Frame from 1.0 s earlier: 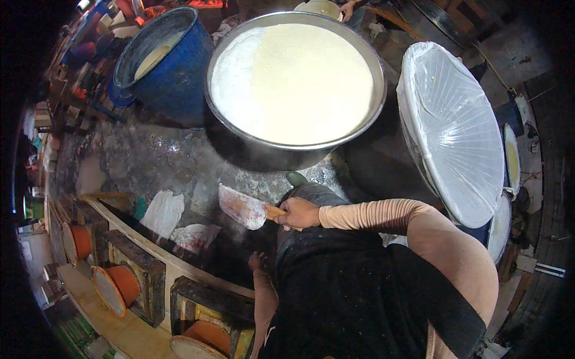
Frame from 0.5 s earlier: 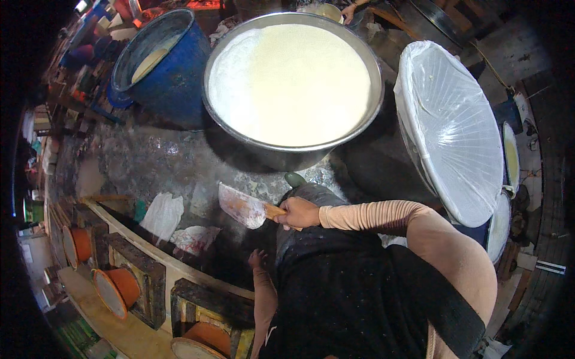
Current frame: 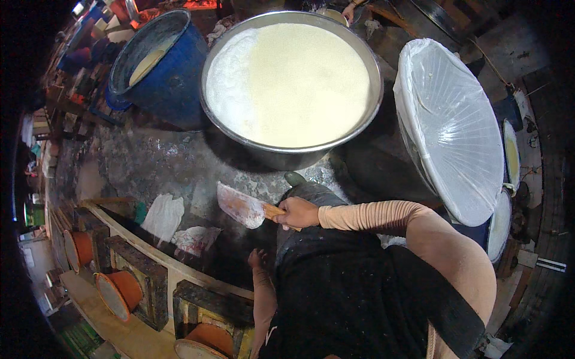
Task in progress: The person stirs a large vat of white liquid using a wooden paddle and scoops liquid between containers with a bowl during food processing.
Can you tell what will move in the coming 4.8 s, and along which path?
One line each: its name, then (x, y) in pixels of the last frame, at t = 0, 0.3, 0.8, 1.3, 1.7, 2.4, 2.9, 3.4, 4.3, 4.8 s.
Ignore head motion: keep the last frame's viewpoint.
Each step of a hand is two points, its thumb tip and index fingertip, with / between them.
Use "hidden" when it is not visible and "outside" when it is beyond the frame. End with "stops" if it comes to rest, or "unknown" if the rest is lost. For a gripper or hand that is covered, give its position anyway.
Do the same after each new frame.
wooden paddle with foam-coated blade: (249, 206) (248, 204) (249, 201) (247, 201) (246, 199) (243, 198) (233, 116) (300, 49) (278, 97) (297, 134)
left hand: (255, 248)/(258, 248) (253, 247)/(256, 247) (253, 245)/(254, 244) (252, 246)/(255, 244) (252, 245)/(254, 244) (252, 248)/(253, 245) (256, 248)/(255, 248) (261, 234)/(262, 233) (261, 229)/(265, 229) (261, 240)/(265, 238)
right hand: (276, 220)/(286, 224) (276, 217)/(285, 221) (275, 213)/(287, 220) (275, 213)/(285, 219) (273, 212)/(283, 218) (271, 211)/(281, 216) (285, 152)/(281, 153) (307, 74)/(312, 79) (289, 115)/(297, 114) (325, 137)/(327, 131)

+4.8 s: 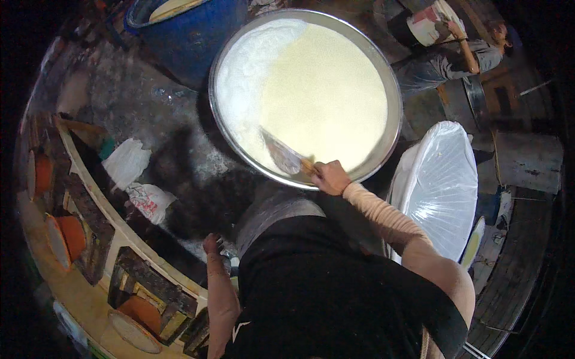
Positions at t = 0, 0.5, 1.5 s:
wooden paddle with foam-coated blade: (288, 158) (334, 66) (280, 140)
left hand: (211, 233)/(215, 233) (223, 239)/(225, 237) (214, 234)/(217, 234)
right hand: (314, 176)/(318, 169) (339, 93)/(342, 100) (293, 161)/(299, 159)

